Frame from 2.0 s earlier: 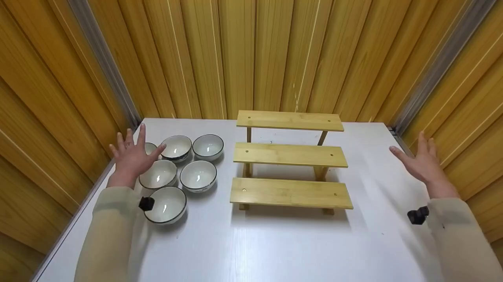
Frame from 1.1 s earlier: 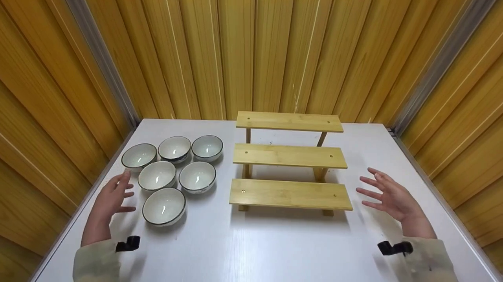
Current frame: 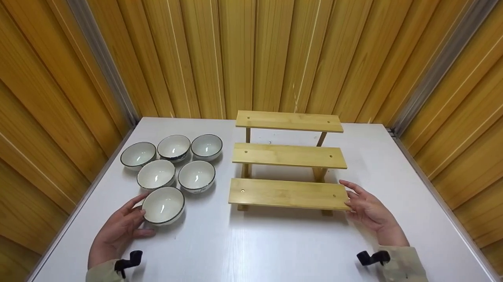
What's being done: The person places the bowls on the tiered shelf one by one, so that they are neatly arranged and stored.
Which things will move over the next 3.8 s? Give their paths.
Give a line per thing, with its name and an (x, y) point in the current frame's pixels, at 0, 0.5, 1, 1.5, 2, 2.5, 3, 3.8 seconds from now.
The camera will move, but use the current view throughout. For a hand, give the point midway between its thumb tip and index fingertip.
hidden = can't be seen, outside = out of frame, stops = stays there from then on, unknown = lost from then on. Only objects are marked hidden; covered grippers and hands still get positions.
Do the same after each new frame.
white ceramic bowl with dark rim: (163, 207) (163, 207) (163, 207) (163, 207) (175, 181) (217, 154) (257, 133) (300, 114)
left hand: (153, 205) (154, 205) (154, 206) (151, 206) (164, 180) (205, 150) (246, 131) (290, 113)

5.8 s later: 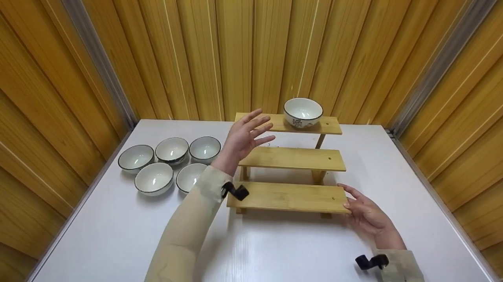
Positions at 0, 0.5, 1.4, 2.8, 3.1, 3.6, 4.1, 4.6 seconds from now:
white ceramic bowl with dark rim: (154, 179) (154, 179) (154, 179) (152, 180) (151, 176) (174, 152) (214, 125) (252, 112)
left hand: (266, 117) (217, 143) (125, 177) (142, 186) (141, 181) (162, 155) (203, 125) (242, 109)

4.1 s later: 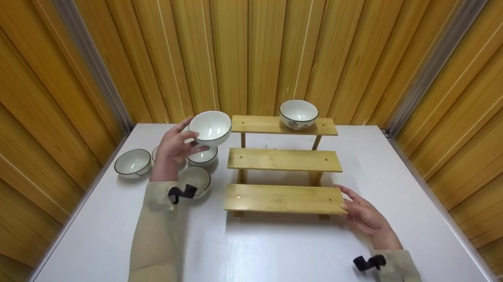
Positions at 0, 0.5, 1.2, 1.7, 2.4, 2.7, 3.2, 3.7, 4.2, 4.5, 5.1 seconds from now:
white ceramic bowl with dark rim: (210, 128) (247, 115) (260, 114) stops
left hand: (199, 129) (237, 112) (252, 112) (252, 110) (227, 115) (212, 124) (189, 150) (171, 166) (166, 180) (177, 183) (183, 186)

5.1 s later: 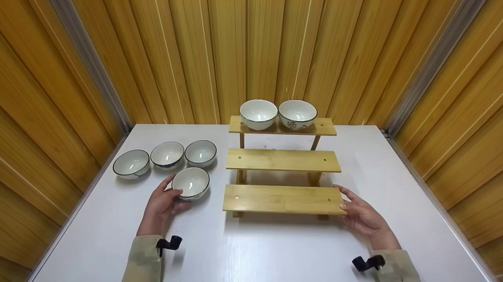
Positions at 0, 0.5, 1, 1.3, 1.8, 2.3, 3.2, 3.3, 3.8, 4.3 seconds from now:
white ceramic bowl with dark rim: (191, 183) (190, 185) (196, 177) (212, 167) (254, 154) (288, 149) (303, 150) stops
left hand: (182, 186) (181, 187) (186, 177) (200, 167) (245, 151) (280, 147) (295, 145) (295, 145) (284, 147) (258, 151)

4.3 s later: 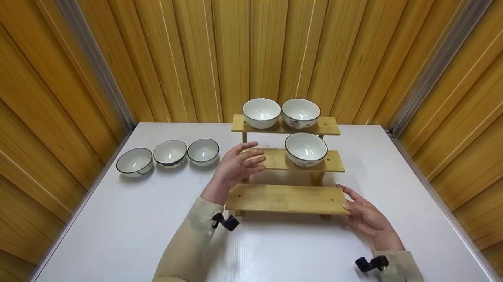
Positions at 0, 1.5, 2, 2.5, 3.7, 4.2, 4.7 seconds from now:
white ceramic bowl with dark rim: (135, 162) (135, 162) (135, 162) (135, 162) (153, 154) (205, 151) (248, 150)
left hand: (261, 150) (115, 181) (123, 174) (125, 171) (142, 160) (193, 152) (239, 146)

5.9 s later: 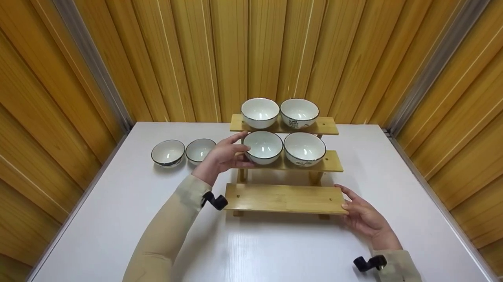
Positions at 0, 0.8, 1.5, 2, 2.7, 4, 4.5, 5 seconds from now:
white ceramic bowl with dark rim: (168, 154) (168, 154) (168, 154) (168, 154) (169, 152) (219, 171) (271, 185) (300, 192)
left hand: (253, 142) (195, 142) (146, 155) (156, 160) (161, 161) (203, 172) (259, 181) (289, 186)

